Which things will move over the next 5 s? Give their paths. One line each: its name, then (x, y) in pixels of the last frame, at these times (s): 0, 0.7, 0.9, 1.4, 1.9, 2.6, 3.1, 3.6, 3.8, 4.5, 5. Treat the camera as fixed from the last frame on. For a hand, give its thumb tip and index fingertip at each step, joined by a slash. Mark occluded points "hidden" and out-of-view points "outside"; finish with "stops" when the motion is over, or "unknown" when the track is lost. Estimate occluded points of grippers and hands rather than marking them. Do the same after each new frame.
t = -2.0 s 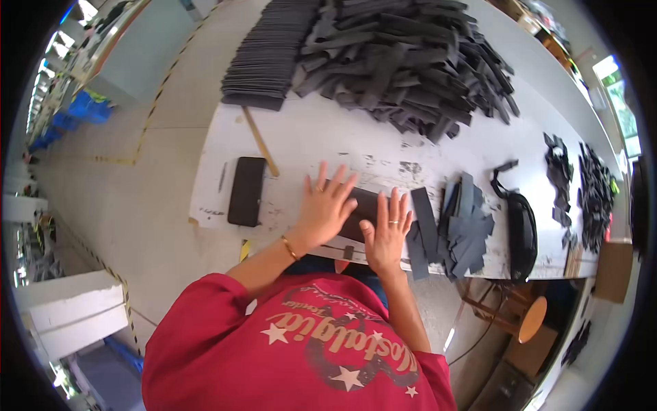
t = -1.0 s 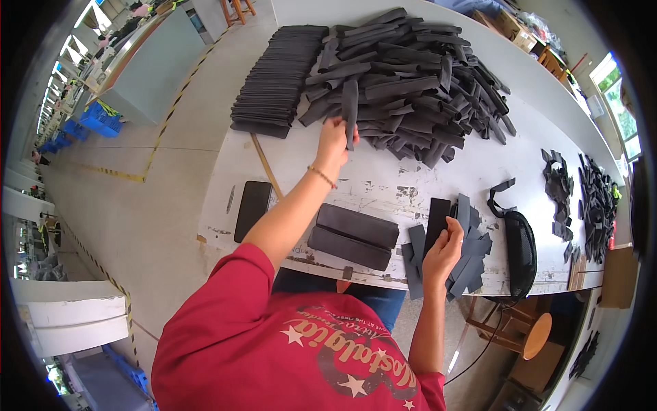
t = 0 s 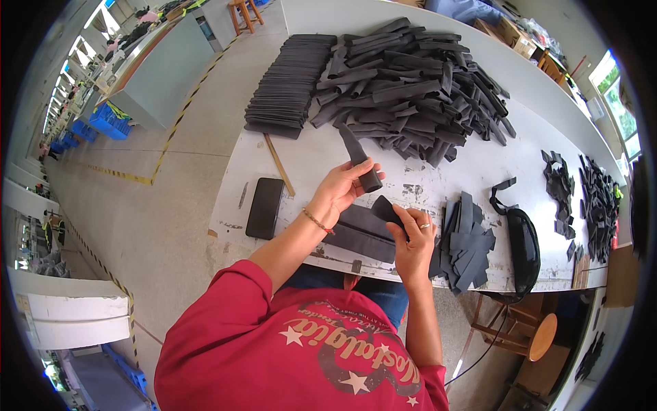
dark gray fabric sleeve: (359, 159) (357, 170) (360, 178) (357, 178) (351, 175) (350, 180) (354, 182) (361, 201) (369, 213) (371, 222) (371, 222)
dark gray fabric sleeve: hidden hidden hidden hidden hidden hidden hidden hidden hidden (354, 75) (370, 86)
left hand: (370, 161)/(371, 161) (389, 189)/(383, 174) (385, 183)/(394, 176) (381, 181)/(391, 187) (363, 164)/(379, 159) (373, 184)/(391, 183) (363, 174)/(385, 168) (336, 173)/(342, 174) (346, 189)/(345, 187) (350, 78)/(346, 77) (360, 86)/(358, 86)
right hand: (391, 226)/(398, 208) (393, 217)/(403, 197) (385, 228)/(398, 210) (379, 229)/(390, 218) (392, 230)/(399, 224) (385, 225)/(390, 223) (393, 218)/(399, 219) (404, 216)/(405, 221) (405, 221)/(405, 226) (411, 258)/(421, 248) (413, 260)/(418, 251)

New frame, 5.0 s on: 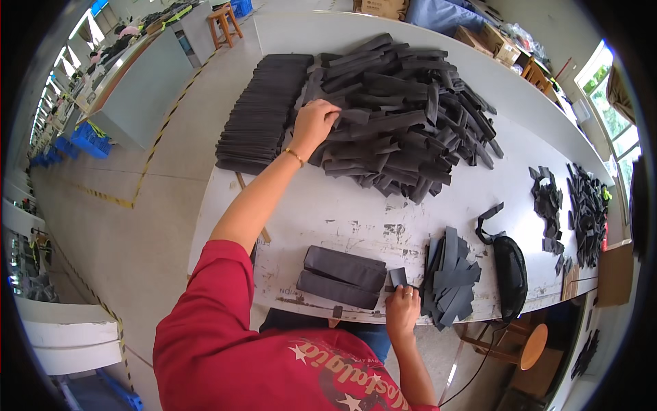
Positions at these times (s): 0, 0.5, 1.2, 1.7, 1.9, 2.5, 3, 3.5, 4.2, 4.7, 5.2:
dark gray fabric sleeve: (347, 115) (326, 185) (346, 208) (354, 221) (349, 217) (338, 227) (340, 243) (335, 245) (340, 251) (347, 251) (343, 247)
flat black insert strip: (399, 283) (411, 295) (381, 267) (388, 262) (386, 269) (377, 276) hidden hidden hidden hidden hidden
left hand: (336, 116)/(334, 115) (317, 172)/(331, 179) (357, 206)/(357, 205) (369, 225)/(364, 216) (375, 239)/(368, 221) (368, 235)/(381, 237) (352, 235)/(371, 231) (353, 244)/(372, 247) (321, 233)/(329, 230) (326, 233)/(334, 226) (316, 225)/(324, 220)
right hand: (396, 296)/(401, 288) (423, 284)/(425, 280) (380, 277)/(390, 260) (391, 268)/(394, 256) (377, 268)/(393, 250) (371, 280)/(380, 275) (373, 281)/(382, 284) (369, 280)/(376, 281) (374, 283)/(378, 284) (373, 279)/(382, 279) (388, 261)/(392, 256)

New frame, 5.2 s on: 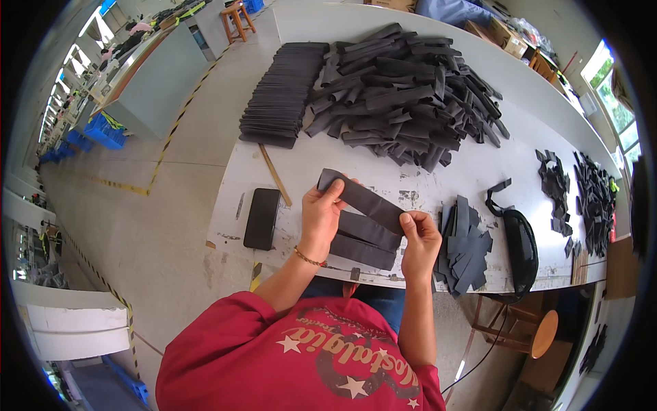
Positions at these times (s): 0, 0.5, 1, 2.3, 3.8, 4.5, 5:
dark gray fabric sleeve: (362, 200) (373, 210) (354, 252) (362, 253) stops
dark gray fabric sleeve: hidden hidden hidden (363, 95) (361, 183) (359, 180) (349, 191)
flat black insert strip: hidden hidden (424, 260) (421, 256) (392, 235) (396, 232) (379, 234)
left hand: (337, 180)/(344, 177) (345, 189)/(350, 189) (334, 242)/(325, 240) (365, 98)/(359, 98) (366, 185)/(367, 183) (378, 196)/(374, 173) (377, 192)/(386, 209)
right hand: (405, 216)/(407, 213) (399, 228)/(402, 233) (384, 262)/(393, 266) (415, 265)/(424, 258) (391, 244)/(400, 226) (386, 234)/(403, 211) (373, 234)/(382, 222)

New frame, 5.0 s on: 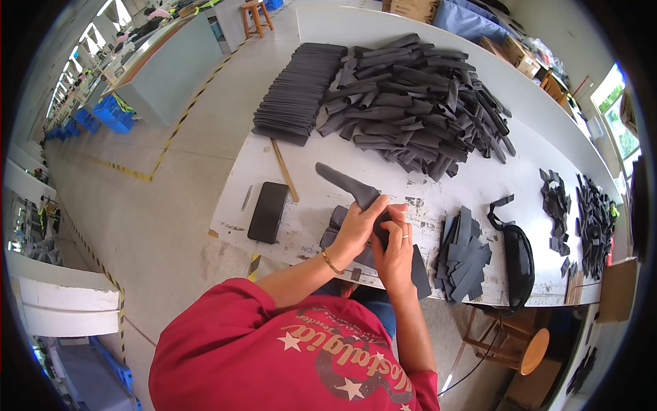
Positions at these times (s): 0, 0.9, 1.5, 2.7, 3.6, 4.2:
dark gray fabric sleeve: (357, 191) (350, 191) (356, 193) (355, 193) (373, 225) (369, 231)
left hand: (384, 194)/(392, 211) (380, 204)/(390, 215) (369, 187)/(387, 191) (362, 183)/(382, 182) (348, 194)/(350, 189) (376, 120)/(376, 117)
right hand: (376, 235)/(387, 223) (382, 242)/(389, 235) (388, 242)/(394, 240) (402, 228)/(404, 225) (404, 239)/(407, 240) (407, 275)/(419, 266)

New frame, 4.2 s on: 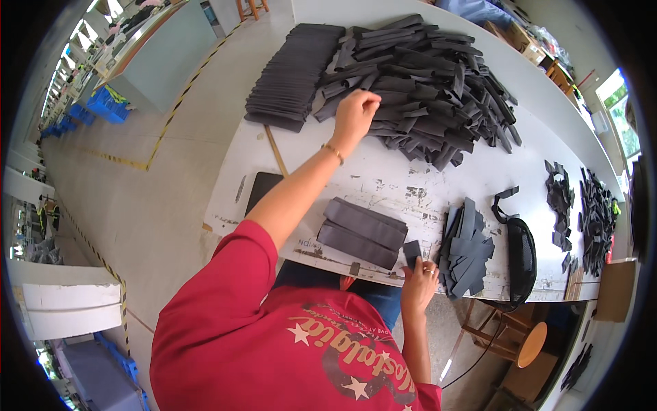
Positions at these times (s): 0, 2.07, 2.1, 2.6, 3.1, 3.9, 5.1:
dark gray fabric sleeve: hidden (363, 164) (365, 166) (381, 185) (374, 178) (367, 184) (364, 188)
flat black insert strip: (414, 257) (407, 226) (406, 227) (411, 223) (404, 228) (397, 231) hidden
left hand: (376, 105)/(376, 102) (369, 162)/(374, 165) (370, 163)/(375, 166) (384, 183)/(387, 174) (398, 194)/(401, 173) (400, 201)/(412, 205) (379, 180)/(400, 180)
right hand: (407, 267)/(420, 258) (402, 244)/(420, 230) (401, 243)/(419, 228) (412, 236)/(417, 225) (392, 231)/(414, 209) (392, 240)/(402, 231) (402, 230)/(408, 232)

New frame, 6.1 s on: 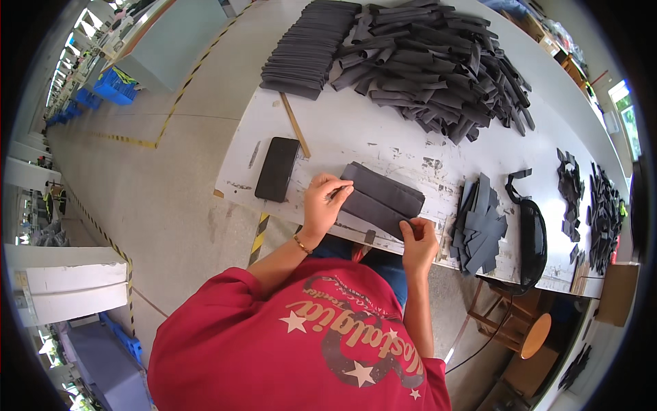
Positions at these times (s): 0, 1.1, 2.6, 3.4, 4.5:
dark gray fabric sleeve: hidden hidden (375, 116) (393, 135) (402, 147)
flat black insert strip: hidden hidden (473, 222) (443, 214) (452, 200)
bunch of dark gray fabric sleeves: hidden (427, 97) (406, 118) (416, 112) (416, 112)
left hand: (350, 188)/(349, 184) (459, 120)/(462, 103) (377, 105)/(372, 112) (398, 134)/(406, 134) (419, 154)/(428, 155)
right hand: (403, 223)/(411, 222) (474, 258)/(483, 251) (482, 218)/(482, 211) (437, 225)/(455, 207) (439, 205)/(454, 184)

